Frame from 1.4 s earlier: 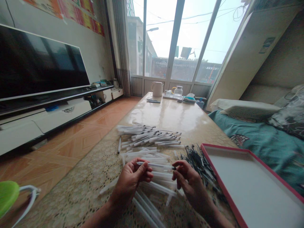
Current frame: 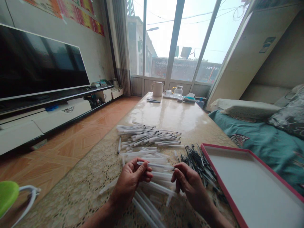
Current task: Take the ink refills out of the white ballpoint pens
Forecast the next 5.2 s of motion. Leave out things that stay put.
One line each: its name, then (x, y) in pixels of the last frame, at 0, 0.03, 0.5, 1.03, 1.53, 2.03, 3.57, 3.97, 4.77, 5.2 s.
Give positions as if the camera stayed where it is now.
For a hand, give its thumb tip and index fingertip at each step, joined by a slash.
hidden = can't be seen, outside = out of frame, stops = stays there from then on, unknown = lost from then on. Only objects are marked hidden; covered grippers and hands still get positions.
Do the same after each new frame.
thin ink refill: hidden hidden (173, 165) (210, 155) hidden hidden hidden hidden hidden hidden
left hand: (149, 162)/(146, 164) (148, 162)/(146, 164) (147, 161)/(144, 162) (142, 157)/(133, 145) (143, 158)/(136, 148) (143, 159)/(137, 149) (141, 159)/(138, 151) (143, 159)/(139, 151) (144, 160)/(141, 153) (147, 162)/(147, 158)
right hand: (175, 170)/(173, 176) (175, 170)/(174, 175) (179, 165)/(181, 170) (206, 154)/(207, 150) (208, 197)/(217, 202) unknown

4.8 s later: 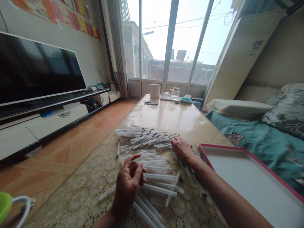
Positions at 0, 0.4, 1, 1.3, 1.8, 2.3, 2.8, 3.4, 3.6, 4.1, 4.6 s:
white ballpoint pen: (167, 147) (170, 148) (164, 174) (169, 185) (168, 183) (165, 183) (172, 170) (164, 178) (159, 169) stops
left hand: (144, 163)/(141, 156) (147, 165)/(146, 161) (156, 177)/(159, 171) (158, 184)/(158, 187) (157, 175)/(149, 191) (154, 175)/(146, 190) (144, 165)/(141, 156) (158, 176)/(156, 174) (149, 167)/(147, 166) stops
right hand: (176, 145)/(173, 146) (177, 150)/(174, 151) (173, 179)/(168, 179) (172, 186)/(179, 198) (170, 185)/(176, 191) (171, 187)/(178, 192) (176, 176)/(179, 184) (171, 180)/(174, 191) (177, 171)/(176, 186) (174, 173)/(173, 179) (175, 172)/(174, 182)

